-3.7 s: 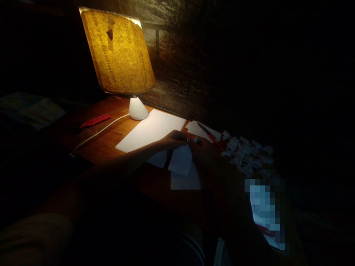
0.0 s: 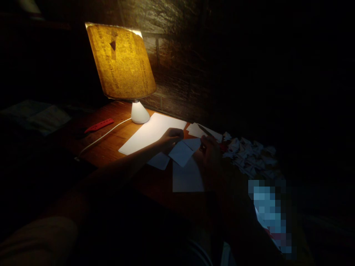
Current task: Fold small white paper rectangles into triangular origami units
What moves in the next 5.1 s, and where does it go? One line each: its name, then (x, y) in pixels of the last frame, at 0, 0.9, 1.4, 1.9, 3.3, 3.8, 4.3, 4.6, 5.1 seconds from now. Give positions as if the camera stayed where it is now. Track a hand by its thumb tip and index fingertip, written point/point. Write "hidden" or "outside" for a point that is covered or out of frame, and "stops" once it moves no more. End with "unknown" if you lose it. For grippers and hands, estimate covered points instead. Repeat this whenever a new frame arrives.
left hand: (181, 140)/(178, 141) (190, 146)/(180, 146) (189, 145)/(180, 146) (188, 144)/(180, 144) (185, 141)/(180, 141) (185, 139)/(179, 139) (186, 138)/(178, 138) (186, 136)/(179, 137) (185, 135)/(179, 137)

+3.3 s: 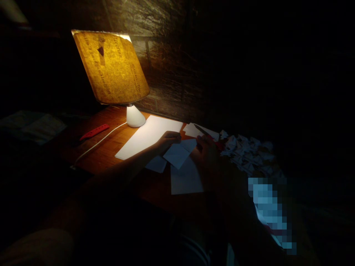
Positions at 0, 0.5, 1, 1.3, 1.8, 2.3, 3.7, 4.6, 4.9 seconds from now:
small white folded paper: (179, 153) (180, 151) (180, 150) (180, 148) (180, 147) (181, 152) (183, 138) (184, 145) (184, 147)
left hand: (181, 143)/(176, 143) (181, 140)/(175, 141) (182, 139)/(174, 140) (182, 137)/(175, 139) (181, 136)/(175, 139) (184, 137)/(178, 141) (188, 146)/(185, 131) (182, 137)/(181, 136) (182, 138)/(182, 135)
right hand: (195, 135)/(200, 145) (198, 133)/(200, 145) (198, 133)/(202, 143) (190, 136)/(195, 144) (186, 139)/(187, 145) (181, 146)/(181, 148) (186, 142)/(188, 147) (188, 141)/(190, 141) (187, 143)/(190, 139)

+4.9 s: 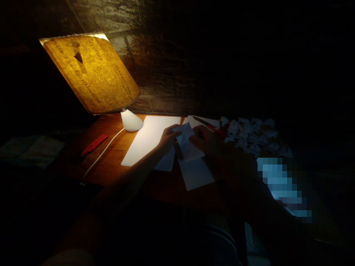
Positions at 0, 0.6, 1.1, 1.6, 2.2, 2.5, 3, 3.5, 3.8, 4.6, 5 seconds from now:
small white folded paper: (187, 142) (188, 146) (188, 144) (187, 146) (184, 153) (184, 152) (183, 149) (181, 147) (179, 146) (184, 143) (186, 141)
left hand: (183, 134)/(183, 130) (180, 133)/(181, 133) (187, 131)/(183, 133) (186, 129)/(180, 136) (190, 135)/(180, 141) (190, 135)/(182, 139) (186, 132)/(179, 138) (175, 119)/(174, 130) (175, 119)/(175, 129) (185, 134)/(182, 129) (185, 136)/(187, 123)
right hand: (190, 137)/(192, 133) (188, 134)/(189, 140) (188, 137)/(191, 139) (187, 137)/(194, 142) (185, 139)/(192, 146) (185, 140)/(192, 145) (184, 139)/(191, 145) (183, 138)/(192, 146) (181, 145)/(188, 142) (186, 135)/(189, 143) (184, 135)/(188, 142)

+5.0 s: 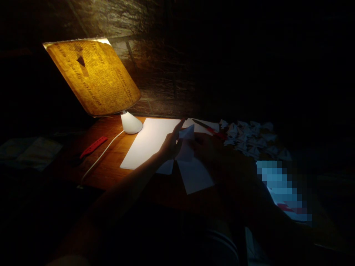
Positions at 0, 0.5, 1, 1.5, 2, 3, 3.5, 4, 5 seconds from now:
small white folded paper: (186, 144) (182, 137) (188, 135) (194, 132) (188, 143) (191, 144) (189, 146) (187, 149) (189, 150)
left hand: (185, 139)/(187, 126) (177, 130)/(172, 125) (183, 138)/(181, 133) (186, 140)/(184, 136) (188, 139)/(187, 136) (190, 143)/(180, 149) (187, 138)/(184, 144) stops
right hand: (184, 138)/(188, 145) (185, 146)/(185, 142) (199, 127)/(203, 130) (197, 131)/(202, 138) (193, 137)/(196, 135) (195, 135)/(199, 138) (191, 139)/(192, 140) (187, 144)/(189, 145) (187, 138)/(190, 145)

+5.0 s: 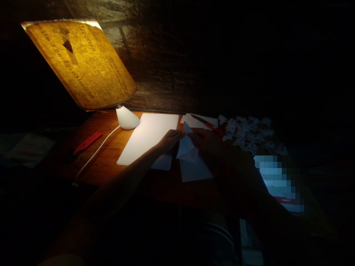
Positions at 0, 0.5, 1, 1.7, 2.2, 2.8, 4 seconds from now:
small white folded paper: (187, 146) (188, 145) (186, 144) (189, 141) (188, 142) (192, 155) (190, 158)
left hand: (189, 134)/(183, 141) (185, 137)/(176, 143) (188, 136)/(180, 142) unknown

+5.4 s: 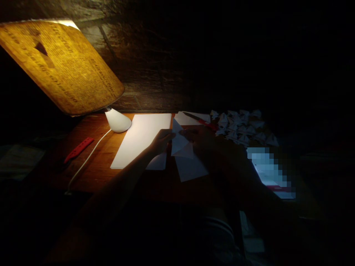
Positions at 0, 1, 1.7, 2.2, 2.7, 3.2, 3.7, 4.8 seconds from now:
small white folded paper: (180, 141) (178, 138) (180, 142) (178, 148) (177, 150) (178, 150) (177, 149) (178, 147)
left hand: (178, 134)/(170, 141) (175, 131)/(168, 139) (178, 135)/(171, 141) (176, 126)/(169, 137) (179, 128)/(168, 138) (180, 130)/(171, 138) (181, 134)/(172, 139) (178, 134)/(174, 136)
right hand: (178, 131)/(187, 139) (182, 129)/(185, 139) (180, 134)/(185, 141) (174, 140)/(186, 146) (172, 142)/(185, 147) (172, 142)/(185, 147) (173, 140)/(185, 145) (178, 135)/(185, 141)

